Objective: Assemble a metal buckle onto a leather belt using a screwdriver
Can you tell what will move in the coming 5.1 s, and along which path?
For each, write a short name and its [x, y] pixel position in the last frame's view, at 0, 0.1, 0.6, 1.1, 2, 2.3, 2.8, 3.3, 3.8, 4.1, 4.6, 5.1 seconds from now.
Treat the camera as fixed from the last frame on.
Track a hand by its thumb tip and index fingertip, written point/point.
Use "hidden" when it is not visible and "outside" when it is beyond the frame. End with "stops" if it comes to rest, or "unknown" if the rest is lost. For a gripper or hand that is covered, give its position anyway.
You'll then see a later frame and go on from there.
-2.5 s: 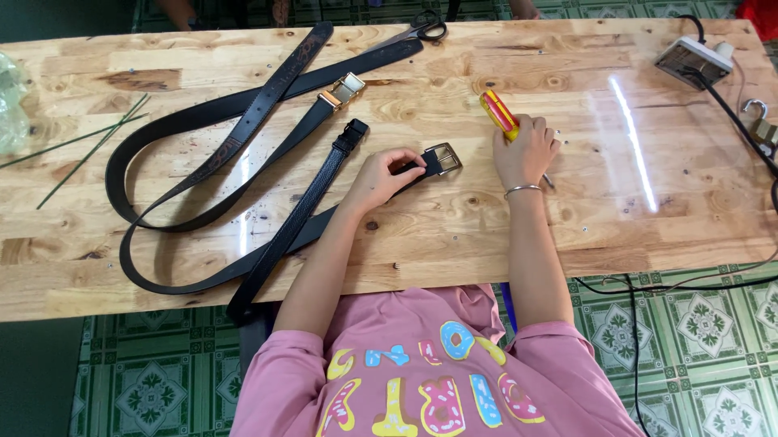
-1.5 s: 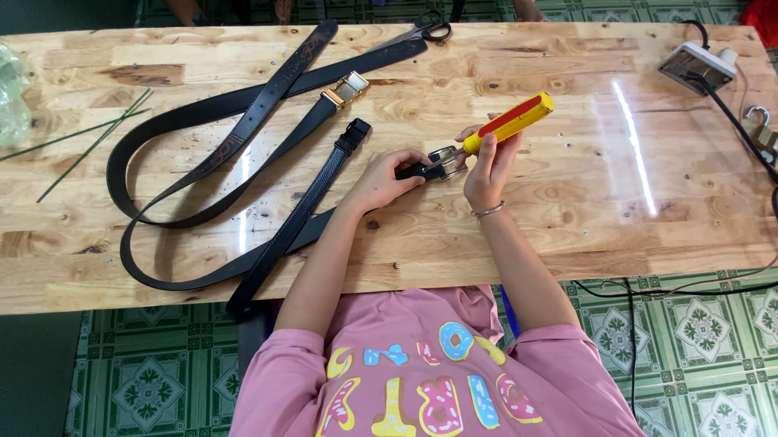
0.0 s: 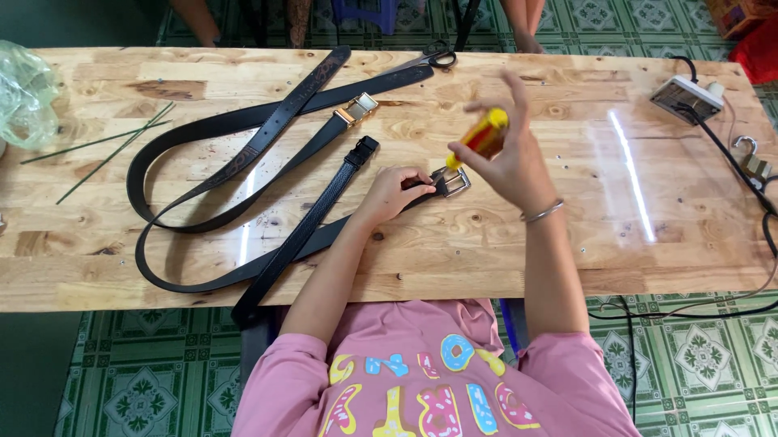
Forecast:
yellow and red screwdriver: [468, 147] [463, 138] [455, 173] [481, 189] [468, 187] [469, 180] [468, 179] [467, 176] [459, 177] [459, 171] [456, 175] [463, 176]
right hand: [450, 145]/[499, 74] [462, 133]/[476, 83] [468, 183]/[472, 139] [476, 192]/[482, 174] [465, 191]/[472, 175] [464, 183]/[495, 143] [466, 174]/[473, 155] [463, 187]/[483, 142] [470, 188]/[486, 130] [459, 183]/[480, 125] [463, 182]/[484, 138] [459, 181]/[478, 142]

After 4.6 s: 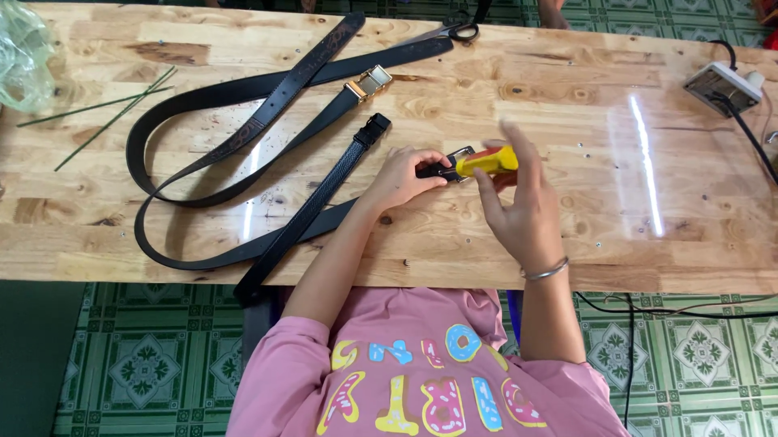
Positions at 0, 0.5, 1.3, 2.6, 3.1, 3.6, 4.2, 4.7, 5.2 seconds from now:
right hand: [483, 171]/[511, 125] [479, 170]/[503, 129] [481, 187]/[491, 136] [477, 166]/[494, 136] [464, 174]/[491, 133] [475, 186]/[481, 139] [482, 174]/[497, 139] [464, 178]/[473, 145] [474, 175]/[484, 141]

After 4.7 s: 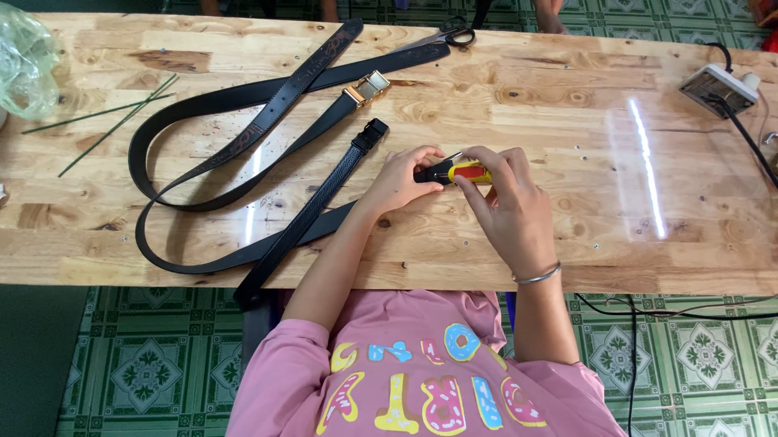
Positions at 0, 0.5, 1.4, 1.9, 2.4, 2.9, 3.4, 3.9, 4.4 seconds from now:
yellow and red screwdriver: [467, 174] [470, 171] [477, 174] [487, 169] [481, 166] [479, 170] [483, 173] [471, 182] [471, 181]
right hand: [459, 179]/[467, 148] [468, 177]/[478, 143] [477, 180]/[498, 142] [492, 167]/[516, 128] [475, 167]/[504, 132] [471, 167]/[492, 137] [479, 175]/[501, 140] [470, 200]/[475, 149] [471, 196]/[474, 150]

